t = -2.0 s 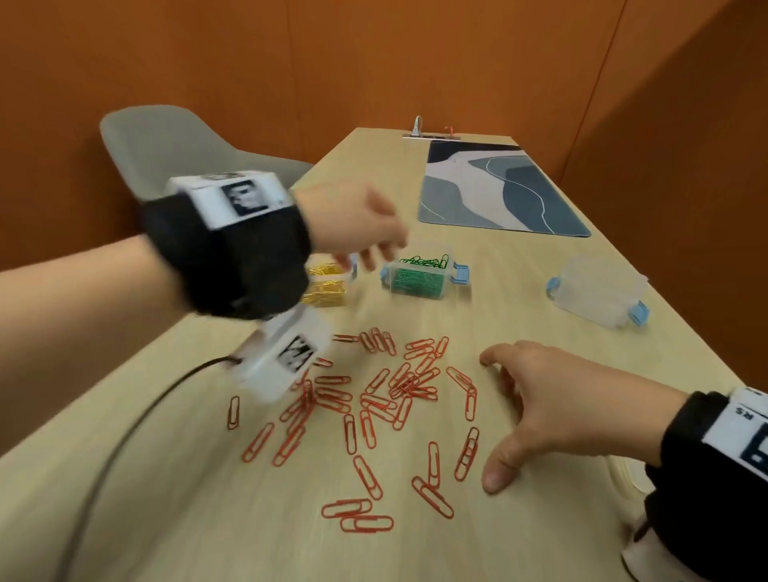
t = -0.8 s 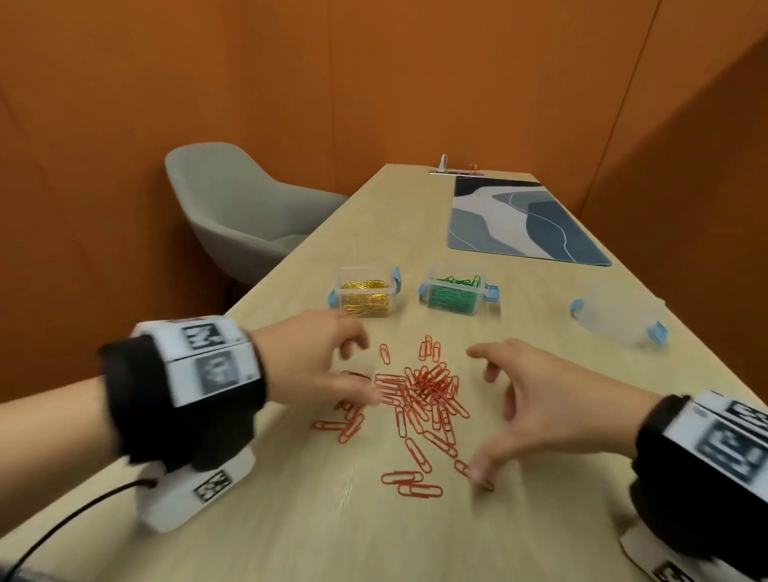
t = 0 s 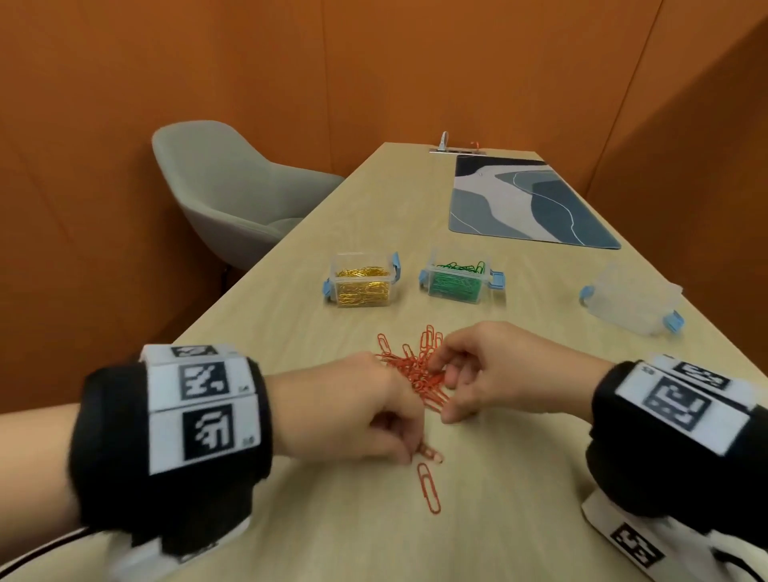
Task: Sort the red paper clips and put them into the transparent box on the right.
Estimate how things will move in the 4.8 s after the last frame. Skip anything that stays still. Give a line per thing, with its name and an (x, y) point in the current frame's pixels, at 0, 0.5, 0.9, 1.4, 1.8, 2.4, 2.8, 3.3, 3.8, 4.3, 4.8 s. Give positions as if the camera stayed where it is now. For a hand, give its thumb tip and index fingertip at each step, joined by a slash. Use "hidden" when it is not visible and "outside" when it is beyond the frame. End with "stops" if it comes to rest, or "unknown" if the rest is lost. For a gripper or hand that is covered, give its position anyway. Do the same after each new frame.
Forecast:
red paper clips: (419, 374) (404, 381) (419, 377) (415, 379) (417, 398) (417, 398) (412, 403) (412, 406) (431, 397) (530, 297) (431, 412)
transparent box for red clips: (631, 300) (631, 300) (631, 300) (624, 302) (546, 331) (534, 339) (543, 340) stops
left hand: (425, 458)/(424, 449) (391, 437)/(397, 327) (442, 402)/(432, 358) (425, 348)/(429, 361) (445, 298)/(448, 307) (501, 265)/(504, 276) (423, 369)/(456, 370) (402, 466)/(401, 364) (417, 390)/(422, 386) (531, 273)/(524, 278) (450, 383)/(460, 364)
right hand: (433, 425)/(423, 372) (422, 434)/(418, 333) (420, 392)/(419, 372) (635, 333)/(640, 302) (561, 330)/(555, 329) (523, 354)/(541, 316) (512, 450)/(506, 425) (424, 474)/(410, 358) (437, 381)/(432, 372) (532, 292)/(530, 278) (526, 404)/(511, 400)

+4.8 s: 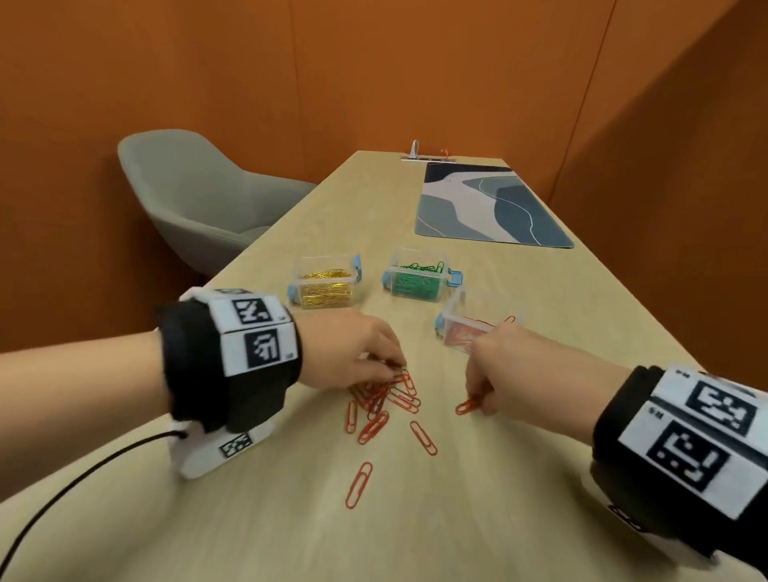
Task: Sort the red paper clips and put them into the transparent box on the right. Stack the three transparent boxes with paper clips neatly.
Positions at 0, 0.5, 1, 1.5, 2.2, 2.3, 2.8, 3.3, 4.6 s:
red paper clips: (382, 402) (376, 408) (382, 395) (483, 277) (370, 406) (363, 405) (349, 441) (354, 432) (462, 326)
left hand: (403, 376)/(416, 359) (380, 446)/(397, 380) (378, 390)/(385, 381) (481, 287)/(484, 279) (362, 401)/(376, 386) (356, 418)/(373, 394) (348, 396)/(350, 393) (348, 390)/(350, 388) (430, 293)/(416, 248)
right hand: (475, 392)/(464, 390) (391, 447)/(374, 375) (403, 400)/(396, 389) (478, 293)/(478, 277) (381, 465)/(363, 379) (379, 452)/(364, 382) (355, 480)/(333, 434) (363, 444)/(355, 422) (468, 346)/(479, 288)

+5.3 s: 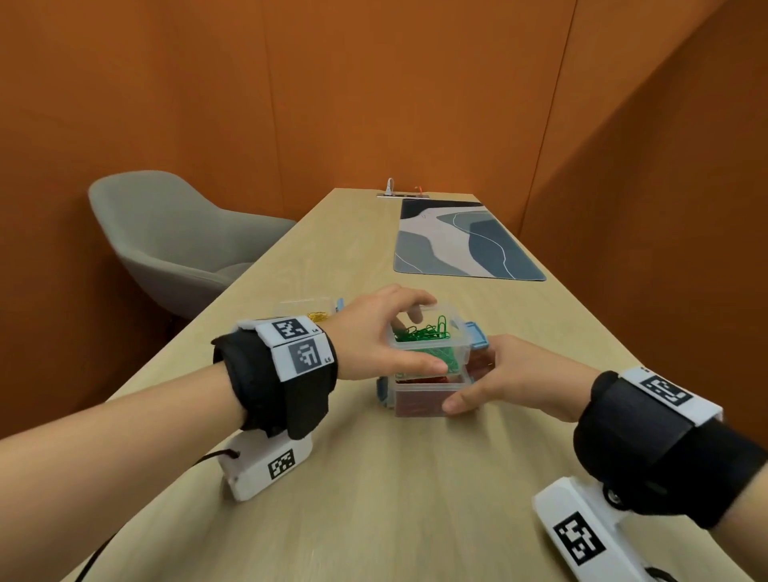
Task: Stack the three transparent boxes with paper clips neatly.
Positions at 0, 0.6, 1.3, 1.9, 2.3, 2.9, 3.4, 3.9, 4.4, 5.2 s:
transparent box of green clips: (430, 348) (431, 354) (421, 358) (402, 362) (401, 363) (391, 363) (387, 366) (386, 365) (384, 362) (381, 372)
transparent box of gold clips: (311, 311) (311, 311) (311, 311) (311, 311) hidden hidden hidden hidden hidden (312, 330)
left hand: (445, 360)/(443, 294) (445, 372)/(448, 302) (420, 325)/(390, 349) (394, 330)/(369, 370) (387, 338)/(355, 360) (374, 341)/(353, 347) (374, 353)/(341, 369) (369, 353)/(354, 358) (363, 345)/(346, 347) (330, 331)/(330, 295)
right hand: (442, 407)/(441, 370) (459, 346)/(456, 354) (443, 328)/(453, 354) (426, 329)/(437, 361) (421, 328)/(433, 362) (415, 328)/(426, 365) (408, 329)/(419, 365) (409, 329)/(420, 362) (407, 327)/(419, 363) (433, 344)/(427, 361)

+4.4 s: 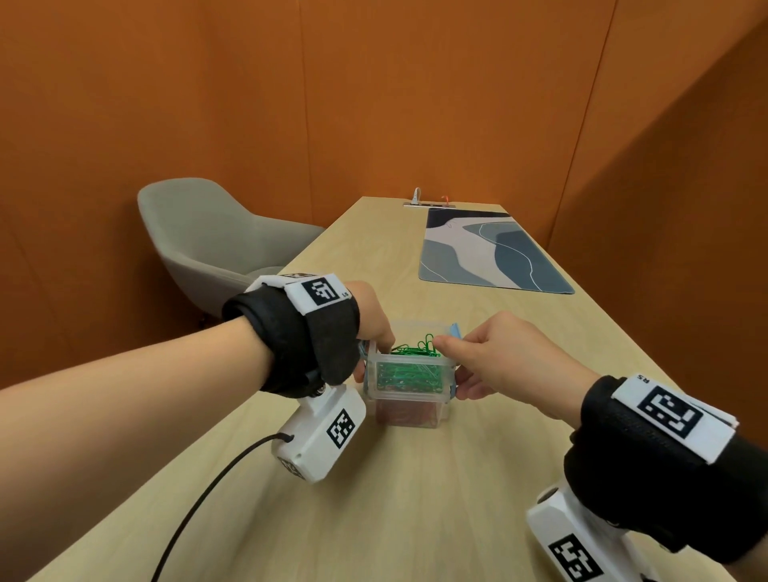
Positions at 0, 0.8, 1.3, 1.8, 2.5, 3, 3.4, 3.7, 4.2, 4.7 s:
transparent box of gold clips: hidden (340, 332) (414, 318) (411, 325) (406, 330) (406, 331) stops
transparent plastic lid: hidden hidden hidden hidden hidden hidden hidden hidden (672, 488) (535, 329)
left hand: (389, 349)/(373, 350) (357, 334)/(357, 300) (435, 331)/(453, 279) (448, 346)/(448, 292) (400, 275)/(370, 333) (404, 287)/(379, 343) (402, 307)/(368, 345) (394, 303)/(369, 322) (389, 271)/(369, 320) (496, 225)/(454, 220)
right hand: (432, 333)/(443, 369) (458, 351)/(451, 368) (456, 352)/(449, 368) (456, 337)/(450, 359) (437, 297)/(442, 350) (437, 295)/(440, 350) (436, 295)/(439, 349) (439, 284)/(444, 347) (601, 463)/(625, 427) (507, 320)/(519, 279)

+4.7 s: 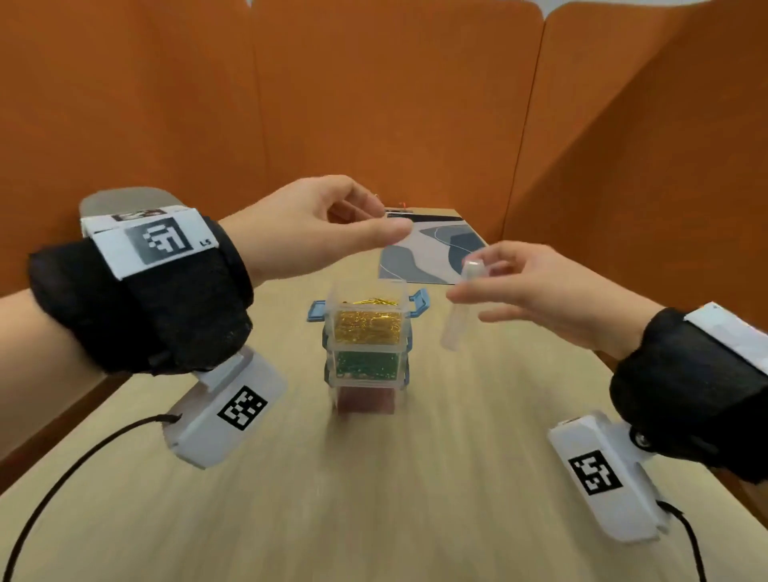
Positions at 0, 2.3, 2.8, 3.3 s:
transparent plastic lid: (462, 306) (360, 292) stops
left hand: (423, 220)/(395, 218) (357, 265)/(326, 301) (351, 284)/(310, 304) (330, 279)/(320, 280)
right hand: (443, 302)/(456, 269) (393, 274)/(403, 306) stops

